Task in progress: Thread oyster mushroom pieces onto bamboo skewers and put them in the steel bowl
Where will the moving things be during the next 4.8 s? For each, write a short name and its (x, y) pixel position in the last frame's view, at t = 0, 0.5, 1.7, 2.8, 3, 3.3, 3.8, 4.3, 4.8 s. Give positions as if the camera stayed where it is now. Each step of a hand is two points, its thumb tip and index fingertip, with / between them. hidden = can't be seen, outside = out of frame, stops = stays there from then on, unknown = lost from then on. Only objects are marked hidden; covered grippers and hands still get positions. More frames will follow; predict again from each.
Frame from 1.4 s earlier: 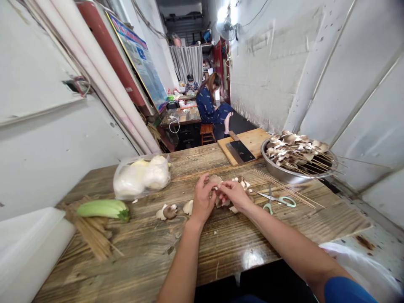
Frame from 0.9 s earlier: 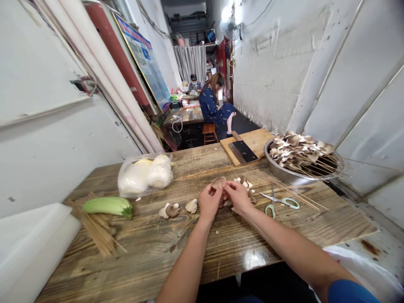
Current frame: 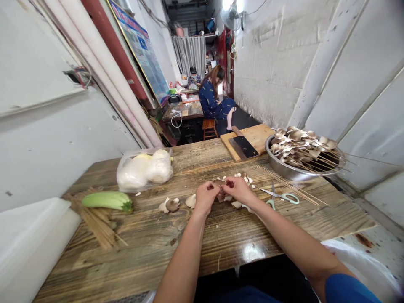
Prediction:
pale oyster mushroom: (191, 201) (191, 201) (197, 192) (220, 179) (218, 178) (220, 179) (220, 182) (220, 183) (216, 184)
left hand: (220, 187)/(220, 187) (223, 190)/(221, 190) (204, 193)/(201, 192) (224, 184)/(222, 182) (222, 182)/(222, 181) (221, 185)/(221, 181) (221, 188)/(222, 186) (223, 190)/(223, 188) (221, 187)/(221, 189)
right hand: (223, 187)/(222, 189) (224, 189)/(225, 190) (222, 183)/(219, 181) (221, 180)/(223, 185) (222, 180)/(222, 183) (221, 184)/(222, 185) (221, 186)/(225, 189) (223, 188)/(226, 190) (232, 177)/(235, 182)

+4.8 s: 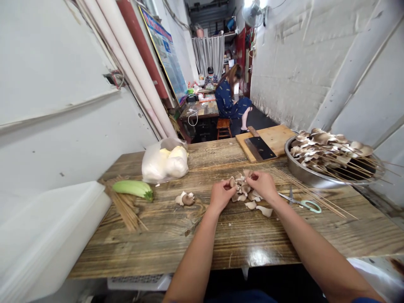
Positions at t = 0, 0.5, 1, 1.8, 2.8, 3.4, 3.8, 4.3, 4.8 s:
brown-capped oyster mushroom: (189, 199) (193, 195) (234, 179) (234, 181) (228, 184) hidden hidden hidden hidden
white oyster mushroom: (181, 199) (181, 199) (181, 199) (181, 199) (181, 199) (187, 188) (192, 181) (238, 177) (234, 178)
left hand: (236, 187)/(235, 188) (192, 195)/(193, 194) (228, 177)/(223, 177) (235, 187)/(236, 184) (230, 184)/(229, 185) (194, 191)/(185, 188) (194, 181)/(193, 182) (236, 181)/(232, 178) (236, 182)/(235, 180)
right hand: (247, 178)/(251, 183) (245, 177)/(248, 176) (231, 186)/(230, 183) unknown

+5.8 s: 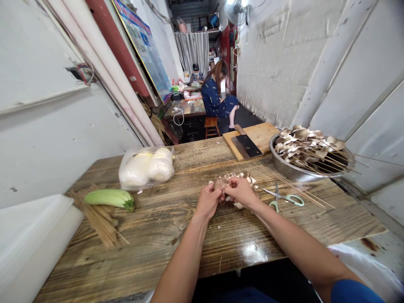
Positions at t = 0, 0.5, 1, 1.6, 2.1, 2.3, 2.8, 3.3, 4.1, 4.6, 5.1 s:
white oyster mushroom: (220, 183) (210, 179) (208, 176) (205, 177) (197, 176) (197, 175) (193, 176) (196, 177) (210, 177) (214, 179) (215, 179)
bamboo skewer: hidden hidden (298, 188) (292, 186) (232, 177) (235, 182) (234, 185) (243, 181) (226, 189) stops
left hand: (225, 190)/(223, 189) (215, 182)/(213, 182) (211, 180)/(210, 178) (210, 181)/(208, 180) (201, 178)/(199, 178) (200, 177)/(198, 178) (194, 177)/(194, 177) (197, 178)/(196, 177) (210, 179)/(210, 178) (212, 180)/(212, 180) (215, 180)/(214, 180)
right hand: (224, 189)/(225, 189) (231, 179)/(235, 184) (292, 189)/(295, 192) (293, 189)/(296, 190) (241, 184)/(233, 177) (244, 188)/(237, 182) (244, 191)/(236, 185) (250, 184)/(243, 181) (234, 196)/(227, 191) (235, 196)/(227, 192) (233, 195)/(229, 197)

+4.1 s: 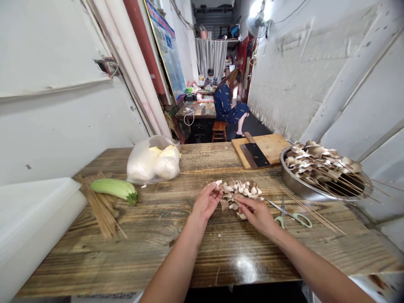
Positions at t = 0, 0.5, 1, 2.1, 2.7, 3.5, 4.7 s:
white oyster mushroom: (218, 183) (222, 185) (223, 185) (226, 192) (242, 187) (231, 203) (230, 204)
bamboo skewer: (232, 197) (233, 197) (235, 198) (233, 196) (243, 184) (229, 201) (229, 201)
curved oyster mushroom piece: (212, 203) (212, 203) (212, 203) (212, 203) (212, 203) (213, 182) (219, 183)
left hand: (216, 184)/(216, 183) (218, 186)/(218, 185) (222, 186)/(221, 185) (231, 191)/(229, 190) (210, 187)/(208, 186) (209, 183)/(207, 183) (215, 185)/(213, 184)
right hand: (240, 206)/(233, 199) (240, 206)/(232, 200) (239, 205)/(234, 206) (239, 200)/(234, 201) (249, 191)/(246, 194) (237, 204)/(237, 211) (235, 204)/(237, 212)

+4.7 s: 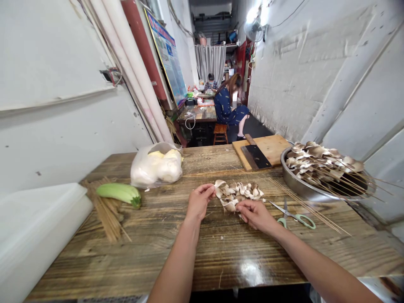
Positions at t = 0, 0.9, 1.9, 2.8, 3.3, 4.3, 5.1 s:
bamboo skewer: (230, 203) (230, 203) (232, 198) (246, 185) (243, 188) (232, 200) (235, 199)
curved oyster mushroom piece: (220, 185) (223, 185) (231, 197) (244, 188) hidden hidden hidden
triangular oyster mushroom piece: (226, 206) (226, 206) (226, 206) (226, 206) (225, 199) (213, 184) hidden
left hand: (216, 187)/(214, 186) (220, 189)/(220, 188) (231, 195)/(230, 194) (220, 201)/(223, 196) (221, 201)/(220, 199) (208, 187)/(208, 187) (206, 198)/(214, 193)
right hand: (237, 206)/(239, 214) (237, 206)/(237, 213) (238, 203)/(237, 212) (250, 193)/(249, 201) (248, 194)/(246, 201) (239, 203)/(236, 208) (240, 202)/(238, 207)

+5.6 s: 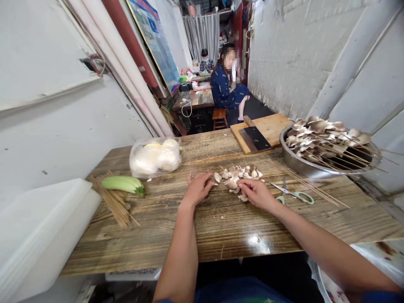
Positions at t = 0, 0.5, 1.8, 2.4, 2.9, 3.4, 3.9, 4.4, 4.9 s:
bamboo skewer: (234, 183) (234, 184) (229, 187) (229, 187) (229, 184) (244, 163) (238, 172) (236, 172) (234, 174)
small oyster mushroom piece: (215, 183) (212, 181) (214, 172) (217, 174) (225, 180) (241, 162) (236, 173) (233, 172) (231, 175)
left hand: (213, 184)/(216, 177) (213, 183)/(212, 182) (211, 173)/(211, 173) (214, 173)/(212, 174) (226, 180)/(222, 180) (215, 176)/(213, 173) (217, 184)/(215, 184) (212, 182)/(212, 180) (214, 181)/(216, 178)
right hand: (239, 185)/(236, 190) (238, 187)/(237, 194) (236, 189)/(234, 196) (235, 189)/(235, 197) (235, 187)/(233, 193) (251, 170)/(248, 172) (243, 178)/(241, 184) (242, 180)/(241, 187) (242, 180)/(240, 187)

